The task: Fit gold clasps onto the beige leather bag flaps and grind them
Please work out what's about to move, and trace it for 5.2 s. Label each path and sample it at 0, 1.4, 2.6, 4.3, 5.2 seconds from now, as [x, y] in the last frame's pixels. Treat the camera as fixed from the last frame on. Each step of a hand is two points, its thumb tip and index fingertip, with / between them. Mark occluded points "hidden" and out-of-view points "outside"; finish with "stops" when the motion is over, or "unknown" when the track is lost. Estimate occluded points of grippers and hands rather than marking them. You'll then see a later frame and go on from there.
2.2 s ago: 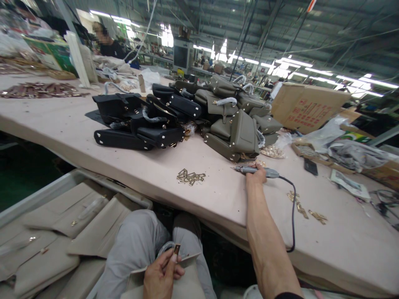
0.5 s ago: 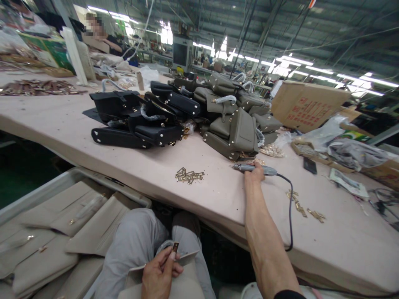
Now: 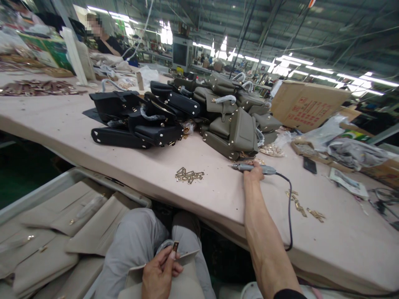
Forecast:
grey corded rotary tool: [256, 169] [258, 171] [260, 173] [262, 172] [264, 175]
right hand: [253, 162]/[259, 166] [255, 163]/[262, 168] [257, 166]/[265, 172] [261, 164]/[264, 169] [264, 167]/[268, 173]

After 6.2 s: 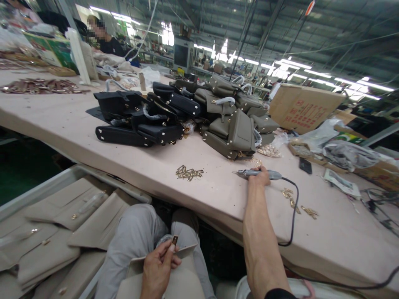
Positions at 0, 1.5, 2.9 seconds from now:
grey corded rotary tool: [261, 174] [203, 232] [204, 234]
beige leather bag with gold clasp: [165, 275] outside outside
left hand: [176, 244]/[177, 241] [172, 253]/[176, 249] [171, 256]/[177, 249]
right hand: [259, 167]/[264, 171] [198, 218]/[204, 219] [199, 220]/[205, 221]

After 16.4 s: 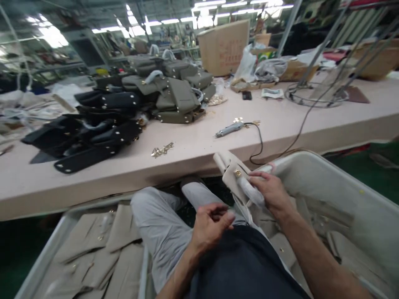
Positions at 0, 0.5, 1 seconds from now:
beige leather bag with gold clasp: [237, 181] [181, 220] [167, 217]
left hand: [234, 213]/[230, 209] [203, 234]/[188, 222] [176, 211]/[163, 228]
right hand: [247, 179]/[249, 176] [187, 208]/[188, 205] [180, 205]/[181, 205]

